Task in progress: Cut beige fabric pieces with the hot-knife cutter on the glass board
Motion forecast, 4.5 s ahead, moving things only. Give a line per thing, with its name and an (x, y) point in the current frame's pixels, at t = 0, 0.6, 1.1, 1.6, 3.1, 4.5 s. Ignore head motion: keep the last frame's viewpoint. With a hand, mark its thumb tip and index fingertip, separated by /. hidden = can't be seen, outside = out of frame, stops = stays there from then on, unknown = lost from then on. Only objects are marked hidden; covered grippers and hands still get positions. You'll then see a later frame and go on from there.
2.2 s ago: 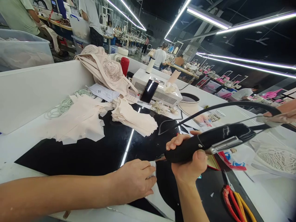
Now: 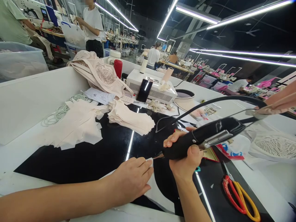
black hot-knife cutter: (203, 138) (204, 138) (204, 139) (200, 140) (243, 184) (236, 179)
sheer beige fabric piece: (141, 184) (138, 184) (133, 181) (132, 182) (126, 167) (127, 168)
left hand: (152, 188)/(152, 169) (152, 189)/(152, 169) (153, 187)/(152, 168) (153, 187)/(152, 168) (154, 184)/(151, 190) (159, 189)/(155, 192)
right hand: (191, 142)/(187, 131) (189, 141)/(186, 131) (190, 142)/(187, 131) (187, 144)/(184, 132) (214, 179)/(225, 169) (207, 176)/(224, 169)

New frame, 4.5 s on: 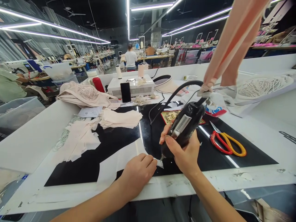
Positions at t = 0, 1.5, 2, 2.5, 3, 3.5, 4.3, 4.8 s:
black hot-knife cutter: (183, 128) (169, 111) stops
sheer beige fabric piece: (126, 157) (124, 161) (124, 163) (124, 163) (124, 163) (125, 163) (125, 164) (127, 165)
left hand: (155, 163)/(154, 167) (126, 143)/(129, 152) (124, 144)/(128, 152) (126, 146)/(129, 154) (124, 145)/(128, 154) (123, 145)/(127, 154) (126, 147)/(130, 155) (126, 146)/(130, 153)
right hand: (162, 134)/(173, 124) (140, 163)/(139, 159) (140, 163)/(138, 161) (136, 163)/(139, 165) (141, 165)/(141, 168) (153, 171)/(165, 185) (141, 166)/(140, 167) (145, 173)/(143, 172)

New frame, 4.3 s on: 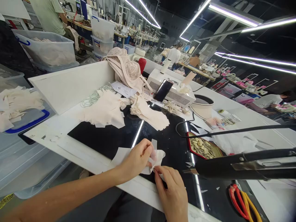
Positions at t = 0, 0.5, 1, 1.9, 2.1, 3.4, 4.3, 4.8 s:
left hand: (155, 146)/(152, 154) (155, 145)/(152, 153) (155, 144)/(151, 152) (160, 147)/(152, 153) (162, 154)/(156, 158) (166, 170)/(165, 176) (168, 181)/(170, 180) (164, 184)/(170, 175)
right hand: (158, 171)/(155, 169) (158, 179)/(155, 176) (158, 182)/(153, 181) (156, 174)/(153, 168) (165, 179)/(159, 174) (169, 188)/(167, 176) (176, 203)/(172, 190) (181, 201)/(178, 188)

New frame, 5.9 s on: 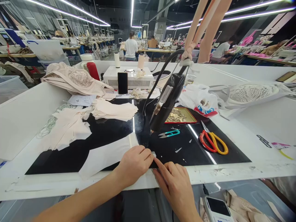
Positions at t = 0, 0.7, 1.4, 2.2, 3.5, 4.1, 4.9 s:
black hot-knife cutter: (167, 102) (167, 102) (167, 102) (171, 111) (196, 128) (193, 131) (192, 131)
left hand: (149, 156)/(152, 156) (150, 158)/(153, 158) (150, 159)/(153, 159) (151, 160)/(154, 160) (151, 159)/(155, 160) (146, 158)/(149, 161) (142, 156)/(145, 158)
right hand: (156, 170)/(154, 158) (157, 171)/(154, 159) (171, 161)/(167, 153) (149, 117)/(164, 109) (168, 131)/(186, 120) (165, 134)/(182, 129) (166, 134)/(183, 123)

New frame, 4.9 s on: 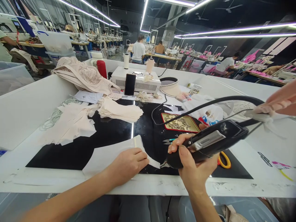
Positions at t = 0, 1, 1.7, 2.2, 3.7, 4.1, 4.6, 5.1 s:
black hot-knife cutter: (206, 142) (195, 132) (203, 136) (199, 140) (177, 126) (172, 124) (159, 124) (162, 124)
sheer beige fabric piece: (118, 153) (120, 154) (119, 154) (119, 154) (125, 169) (124, 169) stops
left hand: (145, 160)/(147, 163) (152, 169)/(149, 165) (152, 169)/(149, 164) (151, 171)/(150, 163) (137, 153)/(141, 149) (134, 164)/(139, 153) (132, 165)/(140, 149) (131, 165)/(136, 153)
right hand: (177, 142)/(196, 133) (167, 132)/(184, 123) (174, 135)/(193, 126) (170, 138)/(190, 125) (161, 126)/(176, 121) (156, 126)/(169, 121) (144, 127)/(157, 117) (146, 126)/(158, 119)

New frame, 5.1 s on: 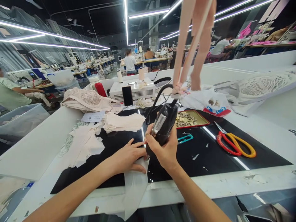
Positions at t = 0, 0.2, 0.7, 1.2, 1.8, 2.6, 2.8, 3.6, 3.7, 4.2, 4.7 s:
black hot-knife cutter: (162, 126) (169, 124) (168, 124) (167, 128) (171, 132) (169, 133) (169, 133) (169, 132) (168, 132) (168, 135) (174, 132)
left hand: (145, 175)/(147, 161) (145, 175)/(142, 164) (145, 175)/(142, 164) (144, 172)/(143, 164) (144, 171)/(143, 165) (144, 170)/(146, 162) (145, 174)/(149, 165) (144, 174)/(146, 169) (144, 175)/(146, 169) (145, 174)/(146, 168) (136, 173)/(135, 177)
right hand: (145, 133)/(155, 124) (151, 128)/(161, 120) (151, 129)/(160, 120) (151, 134)/(162, 122) (152, 139)/(165, 122) (149, 140)/(161, 123) (149, 140)/(161, 124) (148, 139)/(161, 122) (148, 139)/(161, 123) (148, 141)/(160, 123) (153, 138)/(167, 121)

